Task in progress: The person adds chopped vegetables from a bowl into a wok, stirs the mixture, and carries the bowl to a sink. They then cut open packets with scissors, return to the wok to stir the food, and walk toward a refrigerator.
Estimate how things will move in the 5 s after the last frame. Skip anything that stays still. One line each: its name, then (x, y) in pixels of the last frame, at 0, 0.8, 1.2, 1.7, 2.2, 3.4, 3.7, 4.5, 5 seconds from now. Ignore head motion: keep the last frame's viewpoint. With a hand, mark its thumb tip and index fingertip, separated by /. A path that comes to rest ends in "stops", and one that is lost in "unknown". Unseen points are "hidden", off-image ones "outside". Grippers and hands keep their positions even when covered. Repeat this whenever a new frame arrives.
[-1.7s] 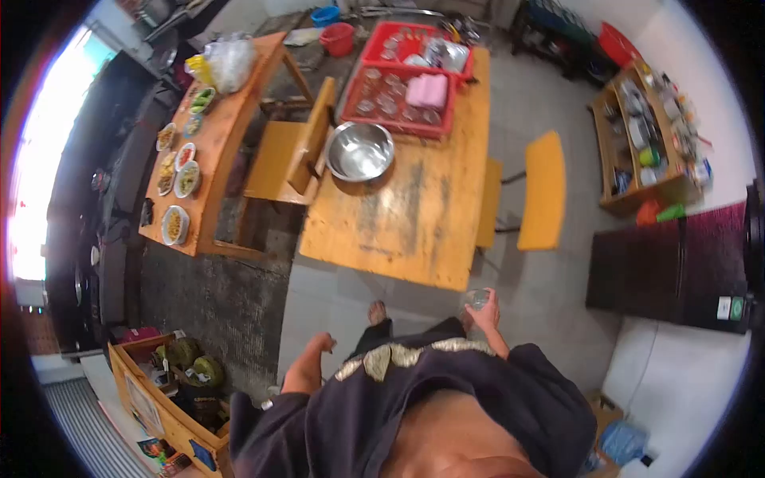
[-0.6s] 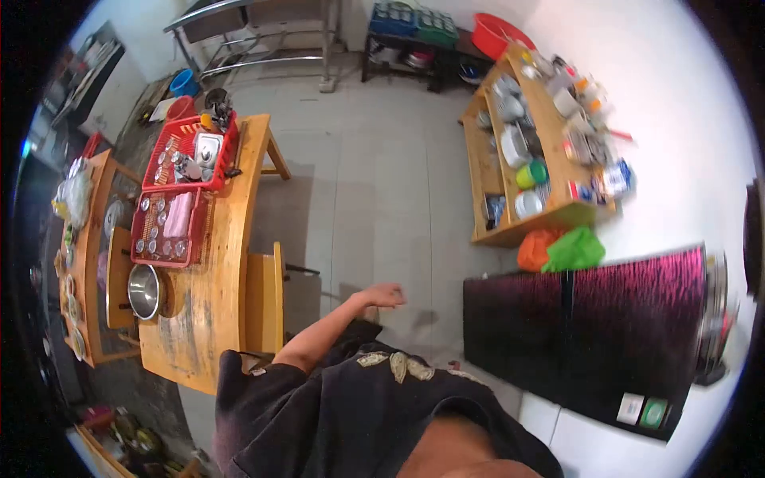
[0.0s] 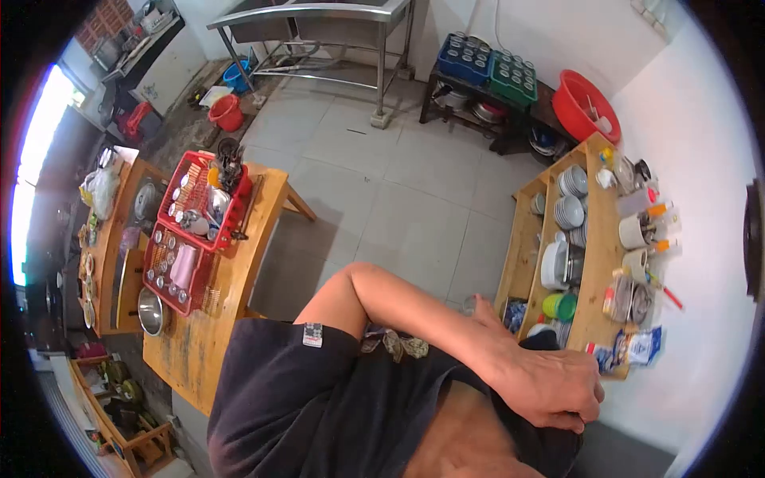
clear drinking glass: (471, 306) (417, 16) outside outside (278, 26) hidden hidden hidden hidden
left hand: (565, 436)/(567, 417) outside outside outside (235, 25)/(234, 30) (170, 35)/(166, 37) (155, 46)/(152, 49) (365, 243)/(369, 248) (370, 289)/(372, 291)
right hand: (464, 318)/(475, 294) (421, 22)/(416, 8) outside outside (275, 30)/(277, 24) (201, 32)/(203, 34) (219, 68)/(221, 72) (298, 189)/(289, 188) (290, 283)/(284, 279)

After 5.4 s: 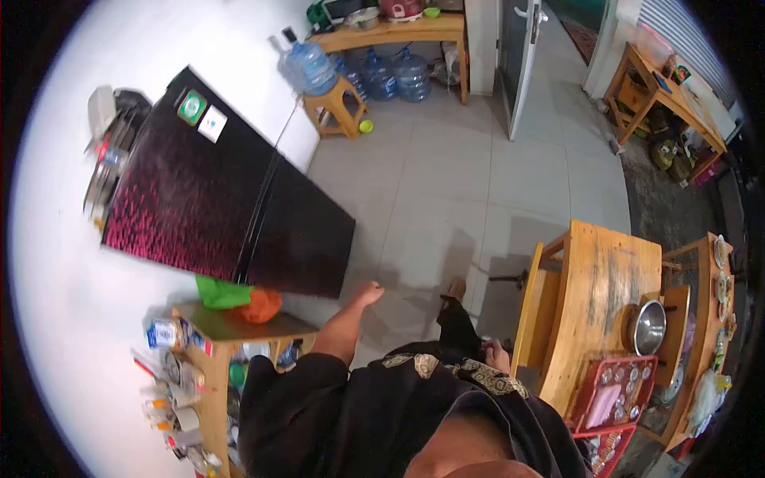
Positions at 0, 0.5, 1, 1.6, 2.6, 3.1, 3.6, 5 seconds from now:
left hand: (385, 290)/(379, 291) (433, 209)/(428, 211) (514, 120)/(512, 123) (602, 128)/(599, 130) (692, 162)/(689, 161) (720, 177)/(717, 176) (724, 185)/(722, 185) (724, 191)/(722, 190)
right hand: (487, 342)/(482, 349) (541, 178)/(534, 177) (565, 202)/(559, 209) (649, 202)/(642, 203) (710, 221)/(707, 221) (726, 224)/(724, 228) (747, 218)/(746, 222) unknown

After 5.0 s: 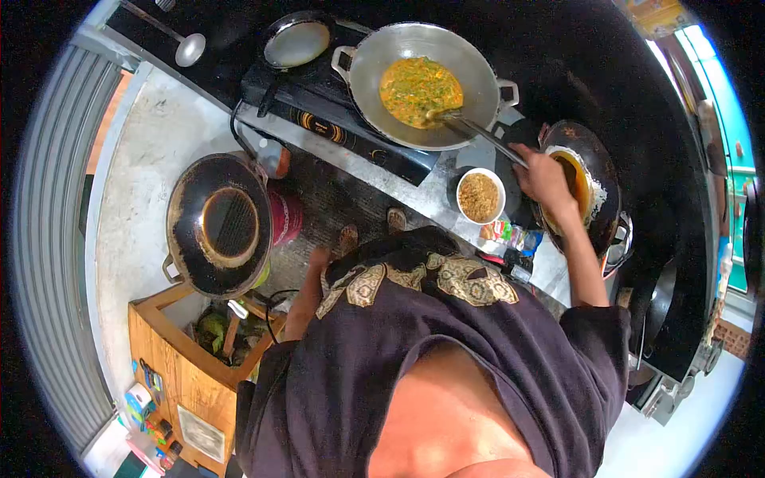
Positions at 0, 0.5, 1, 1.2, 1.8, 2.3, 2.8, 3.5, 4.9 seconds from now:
long metal spatula with dark handle: (476, 130) (476, 86) (499, 106) (459, 123) (454, 99) (442, 111) (443, 95) (492, 91) (459, 49)
left hand: (334, 255)/(329, 251) (332, 256)/(327, 259) (336, 256)/(332, 261) (332, 259)/(329, 263) (330, 254)/(327, 256) (334, 264)/(330, 268) (335, 259)/(331, 264) (335, 262)/(331, 267) (298, 254)/(295, 249)
right hand: (521, 165)/(516, 146) (524, 121)/(520, 107) (533, 101)/(532, 108) (495, 137)/(493, 127) (483, 129)/(482, 129) (478, 135)/(479, 132) (477, 115)/(480, 110) (509, 75)/(520, 71) (502, 30)/(500, 27)

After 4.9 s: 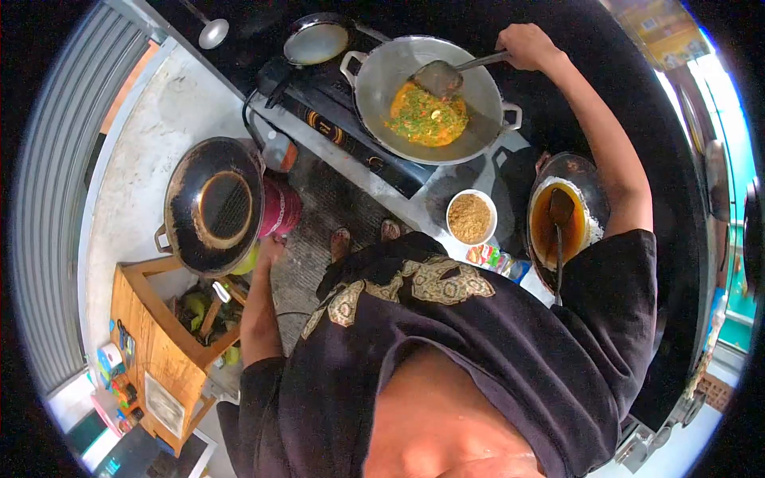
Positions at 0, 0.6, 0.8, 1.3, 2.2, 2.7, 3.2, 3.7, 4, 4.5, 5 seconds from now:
long metal spatula with dark handle: (466, 67) (470, 136) (449, 142) (462, 134) (465, 140) (434, 96) (450, 117) (450, 133) (458, 127) (475, 129) (444, 127)
left hand: (286, 246)/(284, 242) (331, 309)/(332, 270) (327, 301)/(331, 264) (312, 309)/(326, 265) (314, 316)/(327, 265) (318, 317)/(326, 272) (316, 314)/(327, 268) (313, 313)/(327, 264) (315, 312)/(324, 266) (310, 316)/(323, 266) (299, 302)/(329, 265)
right hand: (508, 52)/(507, 49) (509, 148)/(512, 141) (472, 159)/(479, 151) (478, 158)/(479, 164) (508, 128)/(508, 128) (464, 108)/(468, 115) (467, 139)/(468, 149) (471, 170)/(481, 162) (474, 164)/(483, 161) (493, 170)/(498, 169) (460, 164)/(463, 165)

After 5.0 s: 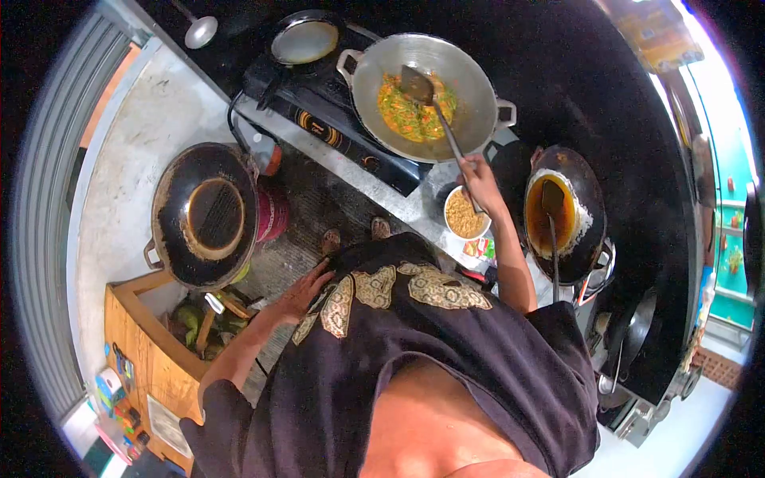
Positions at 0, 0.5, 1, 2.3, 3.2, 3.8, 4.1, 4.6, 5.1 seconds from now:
long metal spatula with dark handle: (445, 125) (472, 123) (463, 116) (489, 113) (449, 80) (432, 90) (452, 126) (452, 154) (427, 114)
left hand: (305, 311)/(334, 271) (304, 314)/(333, 273) (316, 315)/(331, 270) (322, 319)/(332, 274) (325, 333)/(336, 290) (324, 342)/(337, 295) (323, 330)/(329, 286) (286, 333)/(299, 284) (250, 335)/(268, 290)
right hand: (461, 162)/(464, 163) (477, 155)/(479, 160) (470, 151)/(472, 154) (493, 141)/(491, 147) (479, 91)/(481, 102) (467, 107)/(470, 106) (503, 144)/(503, 137) (489, 179)/(494, 171) (439, 143)/(450, 142)

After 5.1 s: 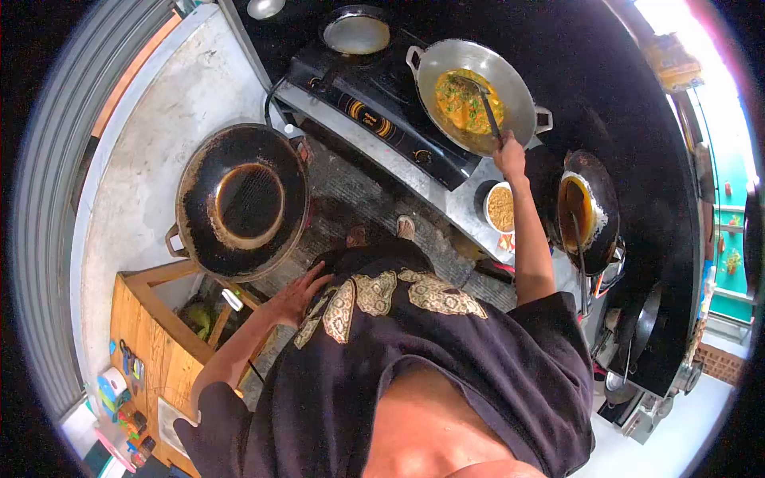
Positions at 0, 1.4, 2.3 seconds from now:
long metal spatula with dark handle: (489, 114) (487, 160) (487, 160)
left hand: (304, 326)/(332, 275) (298, 323)/(321, 275) (371, 305)/(371, 297)
right hand: (497, 140)/(505, 141) (482, 226)/(504, 218) (429, 328)/(429, 327)

